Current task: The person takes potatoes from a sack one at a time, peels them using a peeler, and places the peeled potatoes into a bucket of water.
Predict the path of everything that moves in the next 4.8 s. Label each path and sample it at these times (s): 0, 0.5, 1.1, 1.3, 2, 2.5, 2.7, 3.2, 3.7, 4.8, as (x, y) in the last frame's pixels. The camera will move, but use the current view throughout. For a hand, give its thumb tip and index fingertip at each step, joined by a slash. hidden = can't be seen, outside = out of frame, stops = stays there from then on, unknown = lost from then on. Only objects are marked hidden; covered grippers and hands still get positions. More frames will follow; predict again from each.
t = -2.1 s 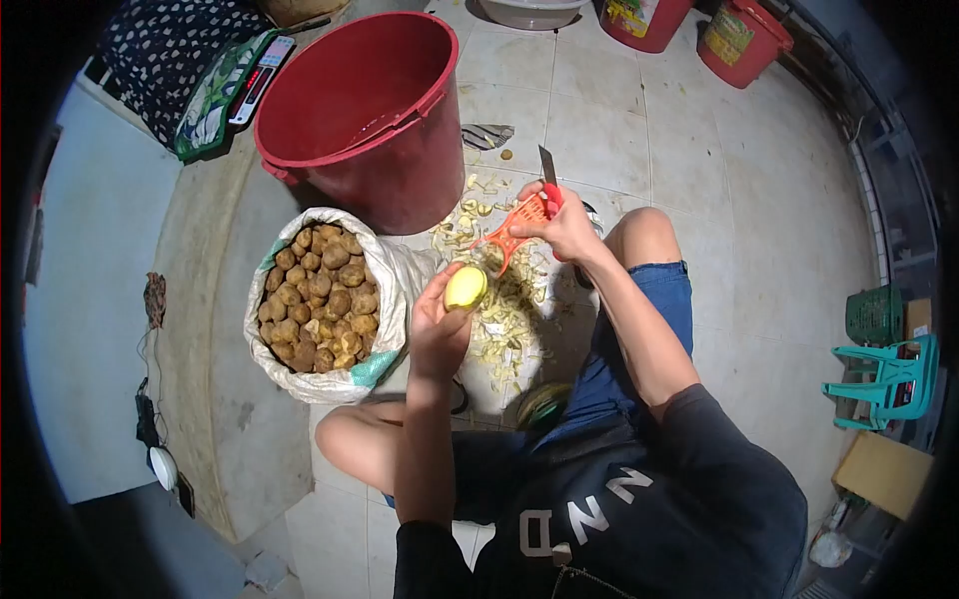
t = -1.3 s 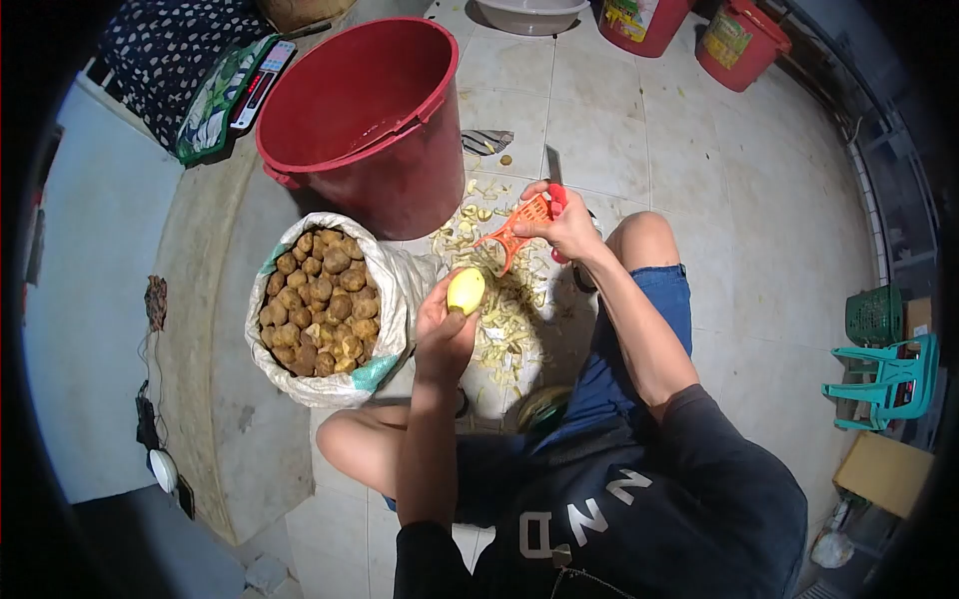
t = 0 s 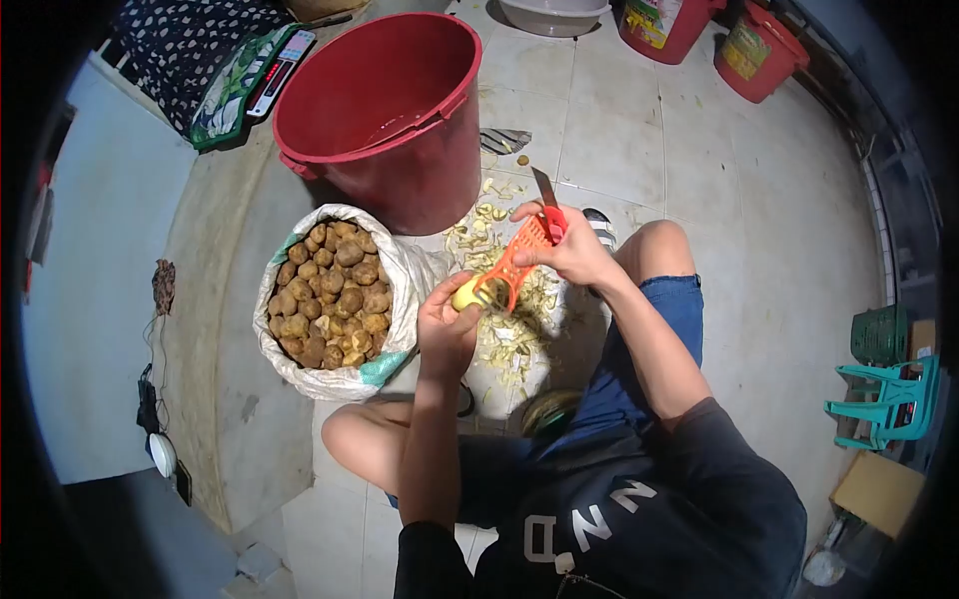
orange peeler: (517, 258) (529, 263) (539, 230) (539, 234) (534, 236) (533, 239) (534, 247) (548, 239) (551, 247) (520, 257)
red-handled knife: (551, 208) (550, 209) (581, 188) (579, 191) (571, 193) (574, 190) (563, 194) (586, 191) (582, 198) (532, 219)
potato: (472, 294) (493, 305) (482, 294) (472, 289) (483, 297) (492, 300) (496, 303) (473, 243) hidden hidden
left hand: (473, 303)/(468, 272) (499, 322)/(488, 284) (464, 301)/(477, 274) (452, 296)/(466, 268) (476, 307)/(481, 277) (492, 313)/(489, 282) (498, 318)/(491, 284) (457, 241)/(473, 230) (392, 224)/(394, 219) (313, 259)/(311, 256)
right hand: (517, 256)/(520, 223) (524, 267)/(525, 232) (535, 228)/(546, 203) (534, 232)/(543, 205) (527, 237)/(534, 207) (530, 244)/(535, 212) (532, 247)/(537, 218) (548, 233)/(553, 207) (548, 240)/(557, 215) (521, 246)/(526, 220)

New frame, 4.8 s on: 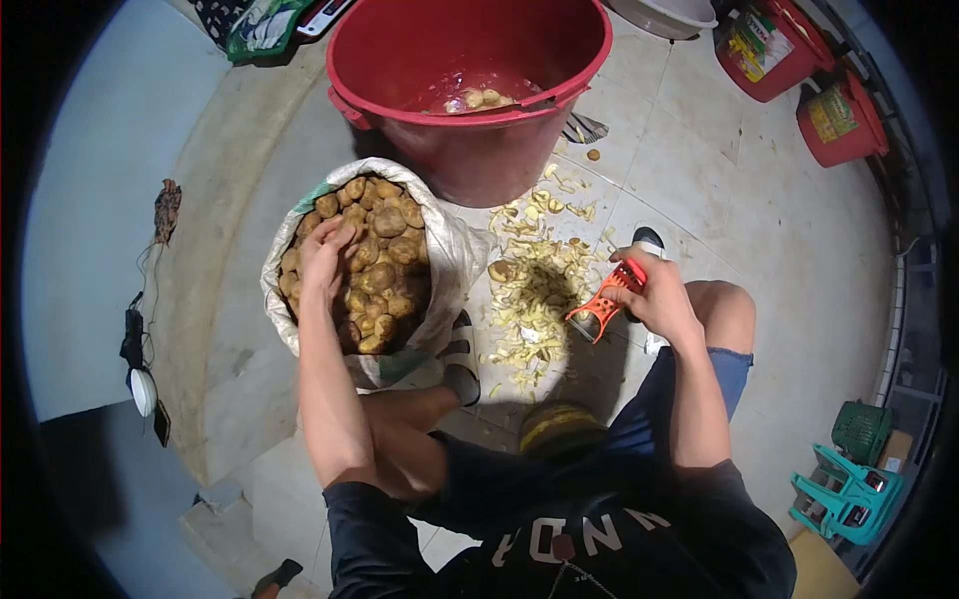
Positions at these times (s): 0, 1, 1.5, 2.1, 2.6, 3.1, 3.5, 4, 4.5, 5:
orange peeler: (604, 304) (597, 323) (555, 372) (575, 333) (570, 342) (575, 347) (588, 327) (584, 340) (620, 301) (617, 295)
red-handled knife: (629, 265) (633, 297) (551, 359) (589, 300) (581, 309) (588, 307) (636, 283) (634, 290) (679, 263) (673, 260)
potato: hidden (534, 350) (527, 351) (532, 348) (536, 345) (532, 338) (523, 343) (552, 369) stops
left hand: (348, 227)/(345, 220) (548, 377)/(533, 323) (545, 374)/(521, 326) (547, 369)/(524, 327) (547, 369)/(526, 327) (527, 350)/(525, 316) (528, 360)/(517, 312) (555, 392)/(549, 341) stops
right hand: (609, 293)/(621, 263) (605, 316)/(623, 282) (572, 358)/(561, 339) (600, 313)/(591, 301) (594, 327)/(586, 308) (586, 330)/(597, 304) (588, 329)/(609, 300) (583, 348)/(601, 306) (617, 309)/(635, 276) (610, 301)/(632, 272)

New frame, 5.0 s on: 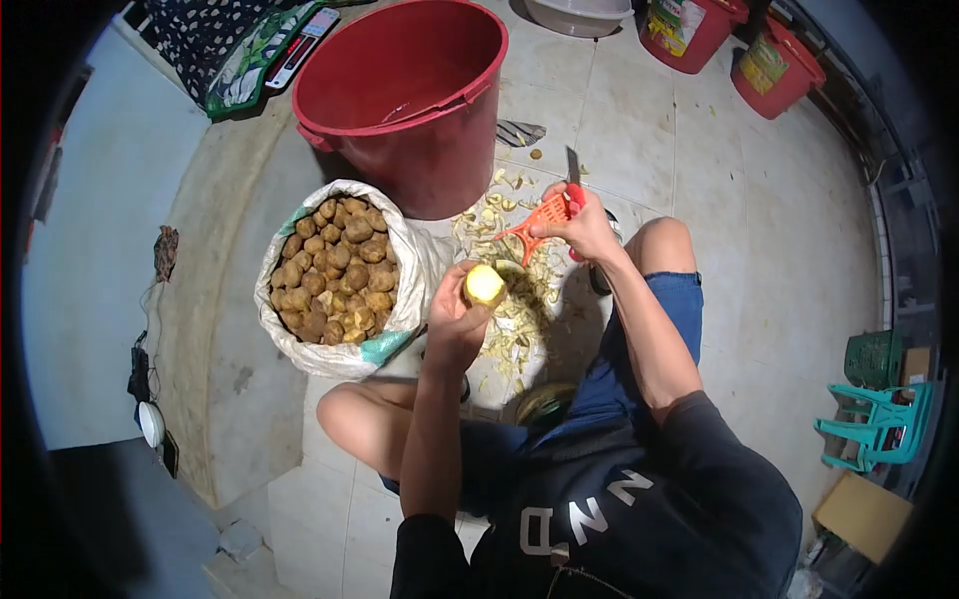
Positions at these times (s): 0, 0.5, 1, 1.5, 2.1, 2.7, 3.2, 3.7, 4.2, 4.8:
orange peeler: (536, 226) (539, 226) (539, 230) (543, 229) (521, 257) (530, 234) (524, 259) (527, 259) (525, 257) (544, 220)
red-handled knife: (575, 186) (576, 187) (577, 186) (581, 184) (556, 203) (569, 188) (561, 203) (562, 202) (563, 206) (593, 178)
left hand: (492, 306)/(480, 266) (495, 309)/(480, 265) (495, 315)/(483, 272) (486, 310)/(479, 270) (500, 307)/(484, 271) (498, 314)/(485, 272) (498, 305)/(480, 269) (500, 318)/(487, 272) (493, 314)/(474, 269) (450, 311)/(463, 268)
right hand: (530, 231)/(545, 206) (531, 233)/(543, 204) (531, 235)/(543, 203) (535, 236)/(544, 202) (518, 265)/(525, 226) (524, 238)/(533, 205) (521, 266)/(526, 224) (525, 255)/(530, 217) (520, 259)/(527, 221) (541, 214)/(553, 191)

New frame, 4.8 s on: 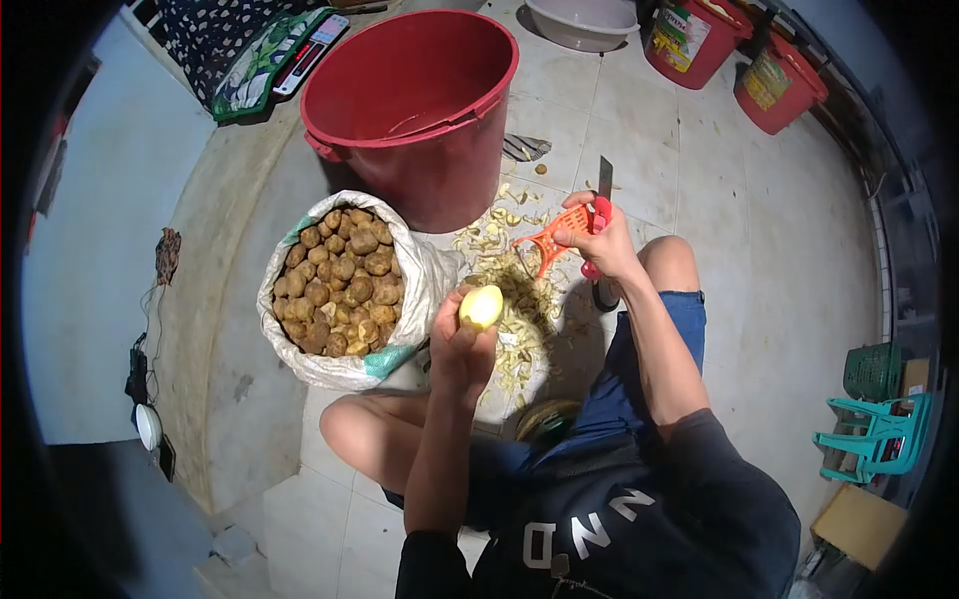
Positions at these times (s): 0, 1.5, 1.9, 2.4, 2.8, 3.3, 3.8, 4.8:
orange peeler: (554, 240) (539, 244) (537, 285) (543, 286) (543, 252) (549, 250) (529, 278) (542, 252)
red-handled knife: (604, 199) (588, 204) (577, 227) (575, 229) (585, 202) (595, 205) (572, 227) (595, 211)
potato: (481, 308) (492, 310) (499, 320) (508, 326) (495, 319) (477, 313) stops
left hand: (462, 331)/(473, 287) (498, 329)/(486, 287) (520, 350)/(500, 297) (529, 352)/(510, 304) (511, 332)/(494, 303) (448, 331)/(476, 288) (501, 331)/(482, 291) (438, 325)/(486, 292)
right hand: (552, 234)/(563, 210) (531, 240)/(545, 210) (535, 277)/(539, 236) (537, 282)/(538, 246) (544, 250)/(553, 218) (549, 246)/(555, 219) (526, 274)/(532, 239) (540, 248)/(552, 219)

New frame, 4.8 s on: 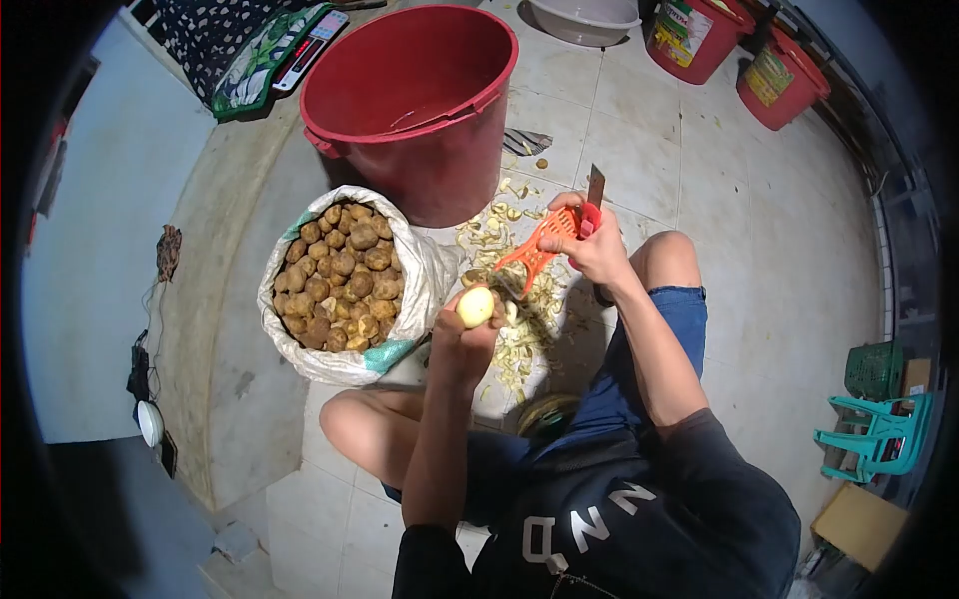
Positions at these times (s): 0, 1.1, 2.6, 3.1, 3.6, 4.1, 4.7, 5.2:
orange peeler: (541, 246) (527, 279) (555, 267) (537, 268) (545, 240) (538, 263) (546, 242) (550, 246)
red-handled knife: (593, 205) (531, 256) (572, 230) (548, 234) (580, 209) (570, 218) (585, 202) (587, 207)
potato: (477, 307) (512, 318) (356, 125) hidden hidden hidden hidden hidden
potato: hidden hidden hidden (339, 258) (461, 240) (496, 295) (497, 289) (485, 279)
left hand: (436, 319)/(485, 286) (533, 331)/(499, 270) (429, 200)/(430, 200) (343, 266)/(328, 250) (460, 256)/(455, 222) (506, 320)/(496, 275) (503, 307)/(495, 272) (466, 275)/(479, 258)
right hand: (539, 242)/(551, 213) (548, 258)/(537, 240) (562, 255)/(570, 228) (540, 257)/(552, 234) (540, 245)/(556, 227) (535, 267)/(541, 236) (547, 249)/(558, 221) (549, 245)/(561, 220)

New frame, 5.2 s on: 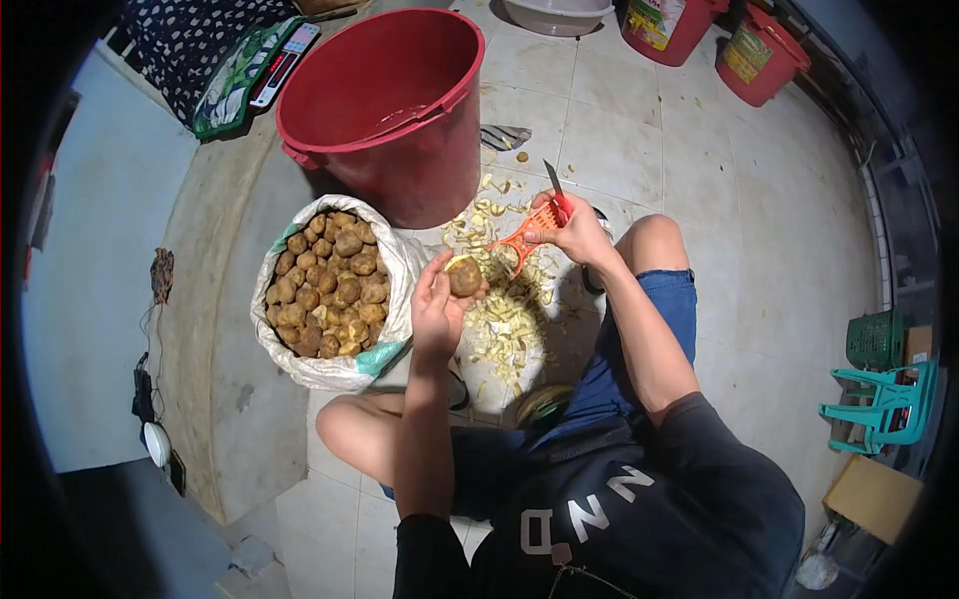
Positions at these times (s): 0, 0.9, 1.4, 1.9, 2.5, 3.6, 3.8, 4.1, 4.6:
orange peeler: (526, 238) (517, 244) (516, 242) (516, 240) (511, 252) (517, 233) (502, 260) (522, 229) (519, 233)
red-handled knife: (560, 196) (544, 199) (546, 197) (549, 197) (548, 203) (556, 192) (539, 205) (558, 186) (555, 189)
potato: (463, 276) (480, 288) (477, 287) (475, 288) (468, 283) (468, 284) (469, 283) (469, 293) (473, 293)
left hand: (443, 274)/(455, 256) (481, 309)/(480, 274) (477, 304)/(474, 271) (472, 307)/(472, 269) (466, 298)/(464, 267) (463, 296)/(466, 264) (467, 296)/(468, 264) (469, 314)/(470, 274) (469, 311)/(470, 272)
right hand: (525, 237)/(535, 212) (510, 247)/(520, 221) (511, 256)/(519, 229) (512, 247)/(520, 221) (507, 252)/(515, 221) (512, 232)/(524, 205) (500, 261)/(506, 228) (516, 233)/(527, 207) (512, 232)/(521, 207)

